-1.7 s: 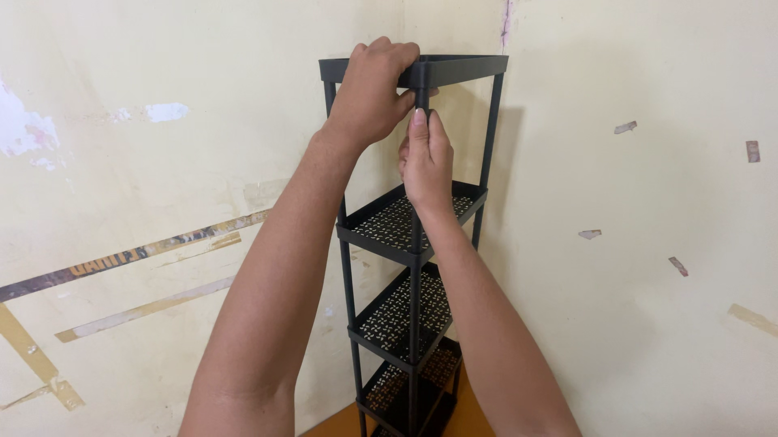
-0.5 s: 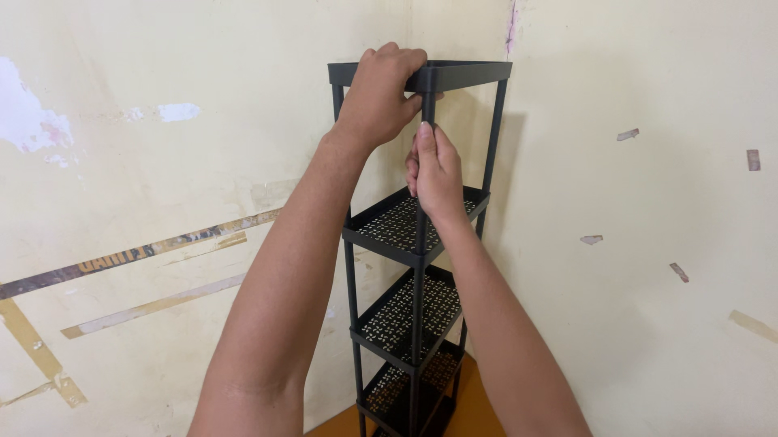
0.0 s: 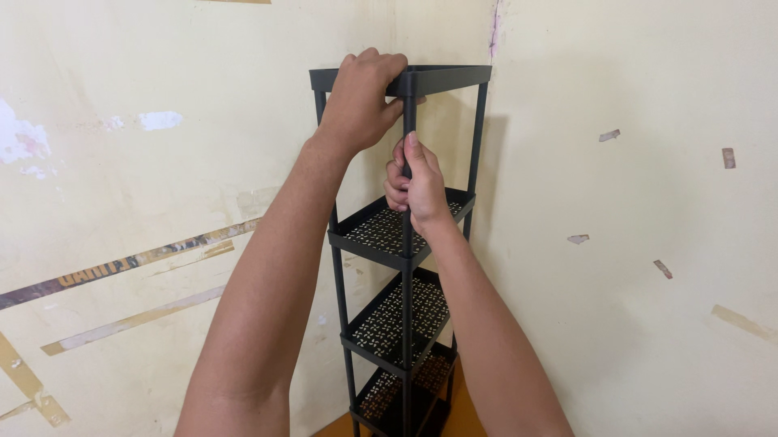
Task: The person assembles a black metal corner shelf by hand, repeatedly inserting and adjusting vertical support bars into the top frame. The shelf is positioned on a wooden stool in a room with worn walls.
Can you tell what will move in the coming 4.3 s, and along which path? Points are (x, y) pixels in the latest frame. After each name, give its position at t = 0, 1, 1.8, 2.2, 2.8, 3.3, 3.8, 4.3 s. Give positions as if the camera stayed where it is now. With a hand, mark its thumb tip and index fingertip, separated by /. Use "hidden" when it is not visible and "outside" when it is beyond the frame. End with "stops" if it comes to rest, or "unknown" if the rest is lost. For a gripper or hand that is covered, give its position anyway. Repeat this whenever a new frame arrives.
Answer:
left hand: (411, 99)/(399, 93) (431, 95)/(396, 69) (364, 108)/(397, 129) (365, 87)/(400, 132) (380, 92)/(403, 138) stops
right hand: (418, 132)/(402, 163) (415, 125)/(399, 157) (416, 122)/(429, 114) (414, 107)/(403, 52) (413, 104)/(391, 76) (417, 102)/(385, 77) (408, 100)/(387, 70) (409, 100)/(388, 66)

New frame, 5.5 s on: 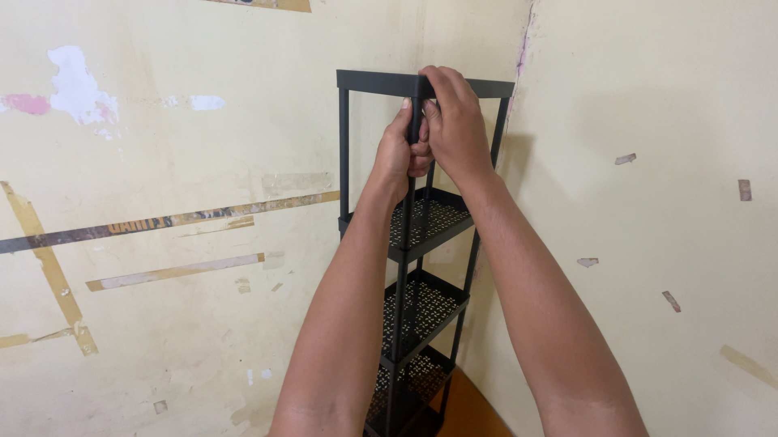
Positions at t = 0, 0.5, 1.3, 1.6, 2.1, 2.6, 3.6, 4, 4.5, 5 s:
black tiered shelf rack: (411, 238) (411, 239) (411, 239) (410, 238) (410, 239) (411, 237) (411, 237) (408, 235) (403, 243) (392, 239)
left hand: (402, 98)/(417, 136) (402, 100)/(417, 136) (402, 99)/(416, 136) (402, 99)/(416, 137) (402, 89)/(416, 136) (405, 89)/(416, 134) (406, 84)/(412, 136) (407, 88)/(435, 130) (407, 89)/(415, 141) (404, 120)/(426, 149)

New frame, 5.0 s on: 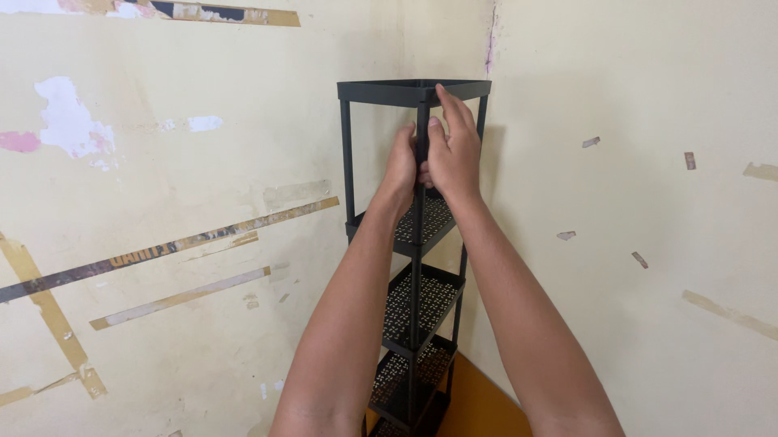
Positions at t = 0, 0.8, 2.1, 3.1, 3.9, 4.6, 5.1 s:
black tiered shelf rack: (411, 239) (401, 236) (424, 234) (452, 237) (446, 241) (444, 233) (435, 233)
left hand: (412, 125)/(435, 151) (361, 193)/(363, 191) (399, 203)/(396, 202) (441, 212)/(432, 208) (445, 216)/(438, 211) (421, 126)/(418, 97) (428, 104)/(444, 85)
right hand: (434, 119)/(439, 87) (417, 190)/(420, 194) (474, 190)/(474, 194) (504, 192)/(504, 192) (502, 191)/(504, 189) (489, 125)/(475, 130) (452, 101)/(432, 119)

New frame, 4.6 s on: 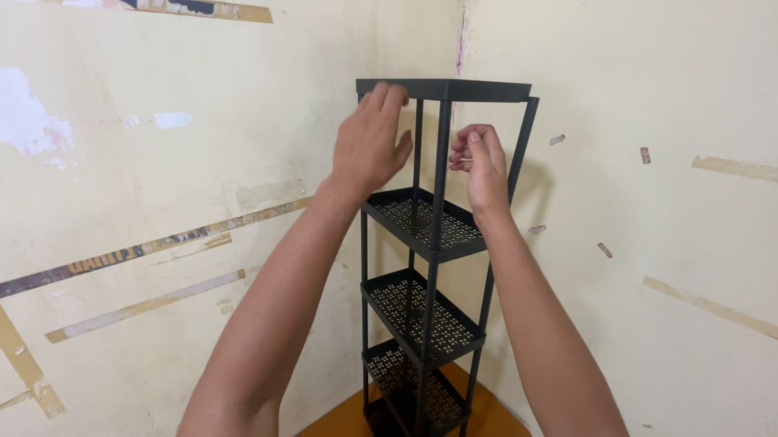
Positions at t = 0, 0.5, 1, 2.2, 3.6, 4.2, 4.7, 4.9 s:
left hand: (405, 134)/(401, 104) (411, 111)/(427, 92) (416, 104)/(424, 87) (415, 115)/(417, 97) stops
right hand: (474, 132)/(459, 137) (435, 107)/(415, 126) (439, 98)/(420, 138) (449, 95)/(428, 140) (450, 100)/(426, 139) stops

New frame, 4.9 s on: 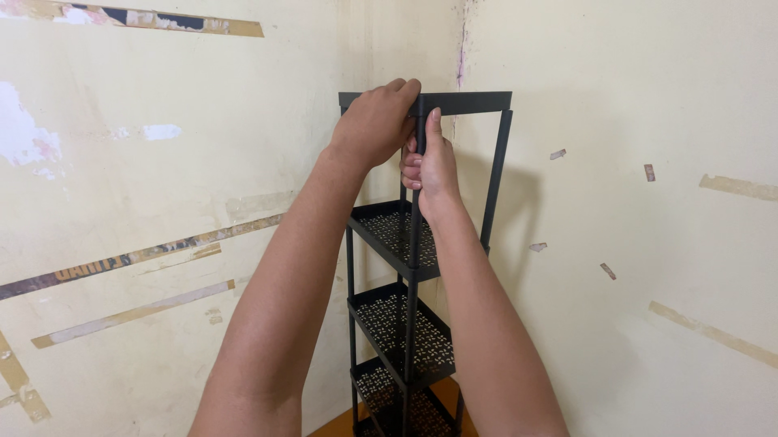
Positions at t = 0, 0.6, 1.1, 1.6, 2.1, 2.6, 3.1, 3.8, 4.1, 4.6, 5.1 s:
left hand: (406, 119)/(407, 99) (414, 115)/(427, 97) (416, 113)/(436, 92) (416, 116)/(436, 95) (417, 119)/(431, 93) (418, 118)/(436, 98) (398, 120)/(382, 99) (401, 105)/(429, 140) (406, 104)/(423, 146) (402, 103)/(416, 148) (404, 104)/(416, 147)
right hand: (441, 109)/(416, 148) (422, 120)/(416, 125) (425, 115)/(415, 120) (425, 115)/(416, 117) (425, 120)/(418, 122) (427, 119)/(420, 124) (434, 121)/(419, 128) (447, 131)/(451, 90) (437, 117)/(432, 89) (431, 115)/(427, 92) (430, 115)/(426, 85)

